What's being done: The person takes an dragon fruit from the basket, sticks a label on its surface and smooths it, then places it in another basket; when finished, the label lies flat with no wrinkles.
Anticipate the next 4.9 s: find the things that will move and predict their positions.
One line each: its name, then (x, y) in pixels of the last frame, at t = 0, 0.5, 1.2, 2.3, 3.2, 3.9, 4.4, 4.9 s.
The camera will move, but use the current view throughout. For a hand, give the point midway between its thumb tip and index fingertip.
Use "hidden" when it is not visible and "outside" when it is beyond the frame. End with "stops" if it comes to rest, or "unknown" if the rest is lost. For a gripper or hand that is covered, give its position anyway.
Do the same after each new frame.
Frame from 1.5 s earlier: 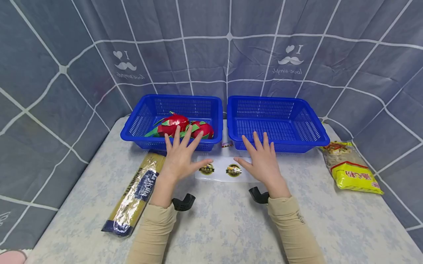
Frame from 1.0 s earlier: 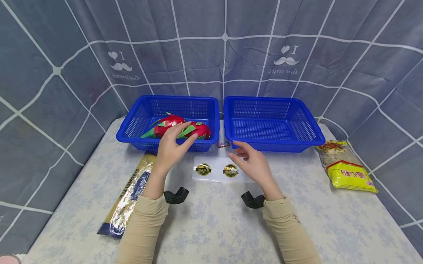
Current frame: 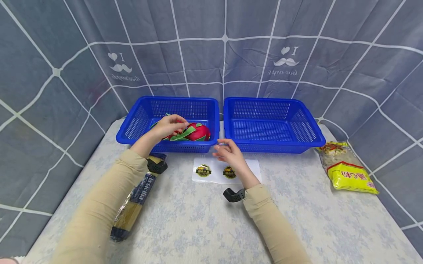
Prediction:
red dragon fruit with green leaves: (198, 133) (198, 132) (198, 133) (209, 124) (227, 185) (227, 193) stops
left hand: (185, 124) (186, 130) (188, 132) (189, 127) (214, 176) (212, 186) (201, 167) (201, 170)
right hand: (215, 144) (213, 144) (212, 143) (229, 137) (232, 180) (239, 176) (238, 165) (232, 171)

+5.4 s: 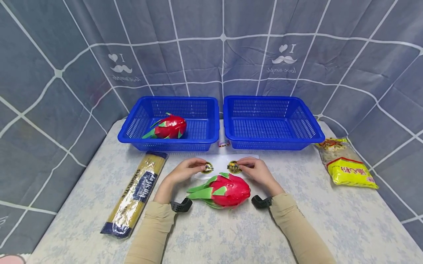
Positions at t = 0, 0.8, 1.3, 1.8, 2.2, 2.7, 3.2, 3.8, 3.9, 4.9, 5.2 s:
round black and gold label: (233, 167) (235, 189) (233, 191) (233, 189) (233, 179) (231, 177) (232, 180) (233, 179) (233, 179) stops
left hand: (203, 166) (223, 174) (227, 185) (226, 186) (224, 177) (226, 179) stops
right hand: (236, 165) (237, 183) (233, 185) (233, 185) (231, 180) (231, 178) (232, 180) (235, 181) stops

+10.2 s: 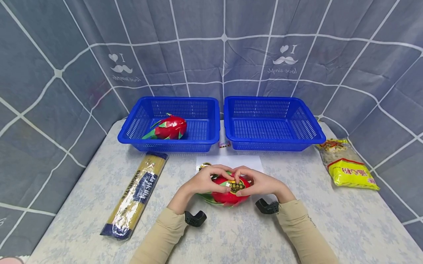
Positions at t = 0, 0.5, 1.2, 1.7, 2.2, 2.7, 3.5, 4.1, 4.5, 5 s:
red dragon fruit with green leaves: (229, 191) (228, 190) (227, 190) (228, 190) (234, 194) (257, 164) (246, 123) (249, 129) (253, 128) (253, 128)
round black and gold label: (237, 186) (236, 185) (233, 186) (235, 186) (240, 189) (274, 163) (248, 121) (247, 129) (253, 127) (253, 127)
left hand: (229, 185) (229, 186) (225, 181) (226, 182) (230, 180) (219, 162) (234, 142) (232, 143) (212, 133) (177, 121)
right hand: (237, 189) (234, 189) (235, 187) (236, 188) (242, 190) (275, 164) (247, 122) (251, 125) (250, 132) (243, 138)

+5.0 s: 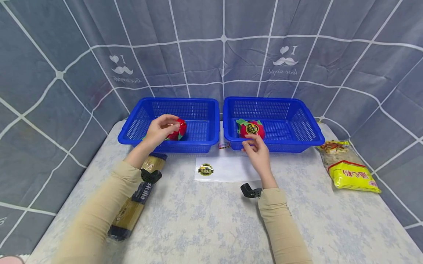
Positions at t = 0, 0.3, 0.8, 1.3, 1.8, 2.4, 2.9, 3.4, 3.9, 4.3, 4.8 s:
red dragon fruit with green leaves: (173, 129) (173, 129) (170, 129) (170, 129) (171, 129) (174, 131) (176, 130) (174, 118) (217, 133) (234, 167) (232, 180)
left hand: (176, 122) (164, 119) (162, 124) (161, 126) (162, 128) (166, 135) (167, 133) (165, 114) (203, 132) (224, 176) (222, 193)
right hand: (242, 140) (231, 144) (219, 148) (213, 148) (211, 149) (211, 150) (211, 150) (212, 149) (236, 133) (239, 164) (239, 175)

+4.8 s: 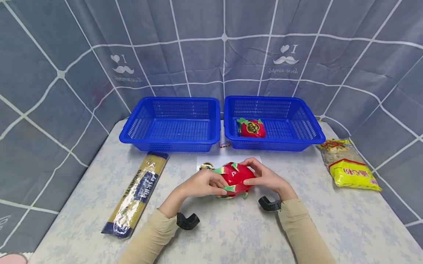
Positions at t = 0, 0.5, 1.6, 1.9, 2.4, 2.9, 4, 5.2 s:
red dragon fruit with green leaves: (233, 179) (232, 182) (230, 185) (230, 185) (230, 185) (228, 191) (227, 188) (225, 198)
left hand: (223, 192) (219, 172) (218, 186) (218, 180) (214, 177) (216, 186) (218, 186) (210, 184)
right hand: (240, 173) (239, 174) (238, 179) (240, 180) (241, 180) (240, 184) (242, 181) (239, 189)

